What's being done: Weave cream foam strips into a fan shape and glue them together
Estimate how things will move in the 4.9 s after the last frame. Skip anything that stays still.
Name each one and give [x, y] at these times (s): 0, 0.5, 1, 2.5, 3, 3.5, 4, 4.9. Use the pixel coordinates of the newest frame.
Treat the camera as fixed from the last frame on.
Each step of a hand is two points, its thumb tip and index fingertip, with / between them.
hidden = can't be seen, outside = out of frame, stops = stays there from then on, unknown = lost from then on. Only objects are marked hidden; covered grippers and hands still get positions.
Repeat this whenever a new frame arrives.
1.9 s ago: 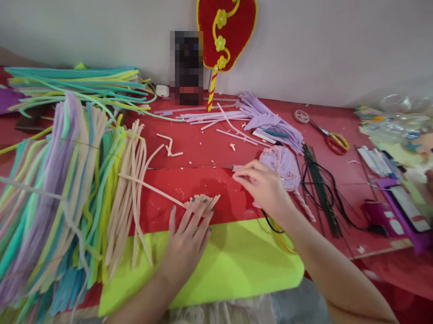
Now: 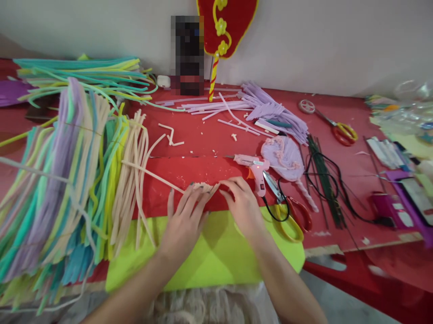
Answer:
cream woven fan piece: [203, 191] [203, 200] [204, 199] [196, 209] stops
left hand: [206, 210]/[210, 194] [203, 207]/[205, 201] [203, 206]/[205, 201] [179, 206]/[184, 194] [179, 206]/[182, 199] [177, 206]/[182, 199] [184, 210]/[187, 200] [184, 209]/[188, 200]
right hand: [226, 190]/[219, 184] [222, 200]/[217, 198] [220, 200]/[213, 196] [216, 202]/[213, 199] [213, 206]/[212, 201] stops

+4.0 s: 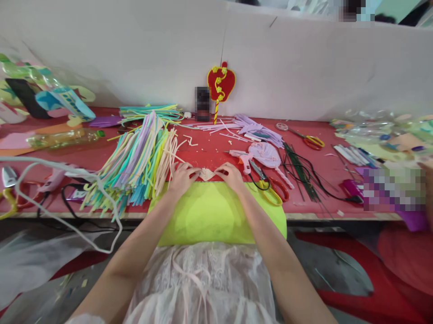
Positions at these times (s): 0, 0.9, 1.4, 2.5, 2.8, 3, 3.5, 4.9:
left hand: [198, 173]/[200, 170] [199, 173]/[201, 170] [198, 173]/[201, 170] [177, 159]/[184, 153] [177, 158]/[184, 153] [178, 159]/[184, 153] [186, 165]/[183, 153] [185, 165]/[183, 153]

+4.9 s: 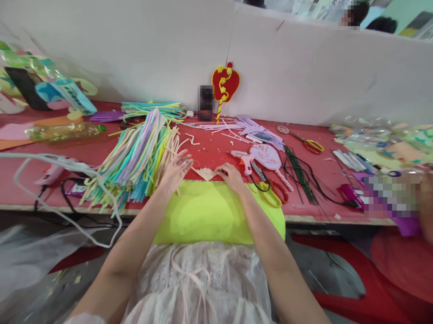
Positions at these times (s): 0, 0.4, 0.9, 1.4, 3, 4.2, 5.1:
cream woven fan piece: [206, 173] [206, 173] [207, 174] [207, 174] hidden [195, 145] [221, 147]
left hand: [188, 163]/[185, 151] [183, 158]/[184, 160] [204, 177]/[206, 172] [203, 177]/[206, 172] unknown
right hand: [218, 172]/[216, 172] [217, 172]/[215, 173] [217, 172]/[215, 172] [218, 172]/[215, 173] [245, 164]/[249, 160] [243, 154]/[242, 154] [226, 153]/[224, 158]

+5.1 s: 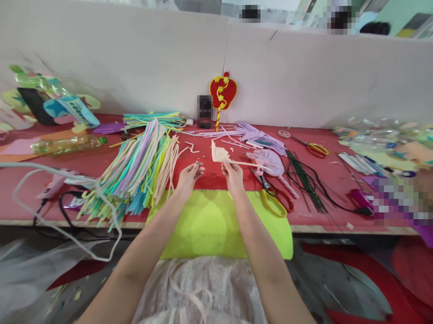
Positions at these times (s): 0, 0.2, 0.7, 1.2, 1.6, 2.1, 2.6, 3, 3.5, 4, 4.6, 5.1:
cream woven fan piece: [220, 155] [214, 157] [205, 162] [202, 162] [202, 161] [201, 160] [200, 161] [196, 159] [195, 151] [201, 152] [209, 157] [208, 157]
pink hot glue gun: [259, 163] [259, 163] [259, 163] [260, 160] [272, 153] [265, 157] [256, 157] stops
large scissors with yellow and red handles: [271, 193] [271, 193] [271, 193] [271, 193] [271, 193] [271, 193] [267, 192] [267, 188] [259, 191] [230, 187] stops
left hand: [199, 164]/[201, 166] [204, 165]/[204, 162] [208, 168]/[206, 162] [206, 167]/[205, 163] [205, 167]/[204, 162] [204, 167]/[203, 162] [204, 166]/[203, 162] [201, 165]/[200, 160] [199, 156]/[199, 152] [205, 157]/[204, 155] [212, 163]/[212, 159] [211, 163]/[211, 159]
right hand: [225, 161]/[223, 165] [221, 163]/[220, 167] [212, 170]/[213, 168] [257, 166]/[262, 167] [273, 155]/[273, 161] [265, 157]/[270, 161] [271, 199]/[275, 195] [278, 196]/[278, 187] [264, 188]/[260, 196] [229, 185]/[236, 198] [228, 187]/[233, 196] [228, 187]/[232, 197]

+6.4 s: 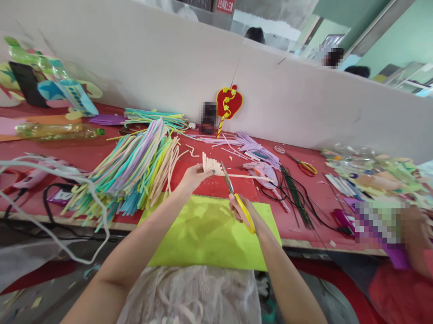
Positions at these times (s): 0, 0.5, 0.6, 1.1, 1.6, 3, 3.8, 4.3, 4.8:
cream woven fan piece: [212, 166] [209, 163] [206, 162] [200, 166] [200, 167] [212, 173] [206, 177] stops
large scissors with yellow and red handles: [236, 199] [241, 192] [241, 191] [255, 195] [259, 196] stops
short cream strip offcut: hidden [229, 174] [229, 174] [229, 174] [223, 172] [241, 174] [217, 177] stops
left hand: [214, 172]/[213, 168] [212, 170]/[211, 165] [209, 168]/[208, 163] [204, 170]/[202, 164] [205, 172]/[203, 167] [203, 172]/[201, 173] [209, 177]/[211, 174] [201, 179]/[205, 179] [201, 181]/[205, 179]

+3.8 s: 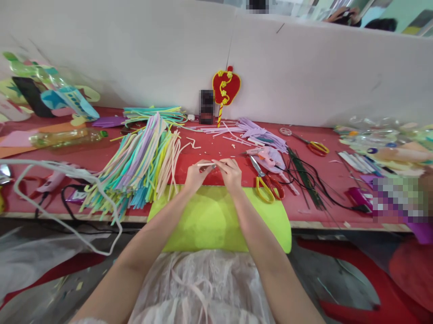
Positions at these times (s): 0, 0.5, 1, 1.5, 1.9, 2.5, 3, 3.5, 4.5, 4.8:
short cream strip offcut: [214, 163] [216, 160] [214, 162] [211, 160] [208, 163] [206, 165] [204, 167] [208, 169] [213, 176] [218, 170]
left hand: [211, 166]/[213, 164] [204, 170]/[208, 169] [204, 172]/[208, 169] [204, 171]/[208, 169] [203, 171]/[207, 169] [206, 164]/[206, 164] [206, 165]/[205, 163] [208, 166]/[206, 164] [212, 171]/[212, 171] [196, 161]/[195, 158]
right hand: [219, 165]/[214, 160] [220, 163]/[217, 161] [214, 167]/[212, 168] [214, 167]/[212, 167] [214, 167]/[211, 166] [214, 167]/[212, 164] [217, 166]/[217, 166] [219, 163]/[218, 164] [221, 164]/[220, 165] [226, 162]/[225, 162]

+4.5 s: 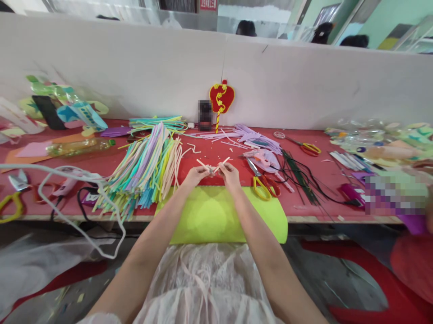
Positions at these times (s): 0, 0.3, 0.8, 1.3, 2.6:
cream woven fan piece: [210, 171] [204, 169] [208, 169] [208, 162] [214, 160]
left hand: [212, 171]/[212, 172] [197, 163]/[196, 161] [202, 171]/[198, 168] [200, 165]/[196, 162] [208, 168]/[207, 167]

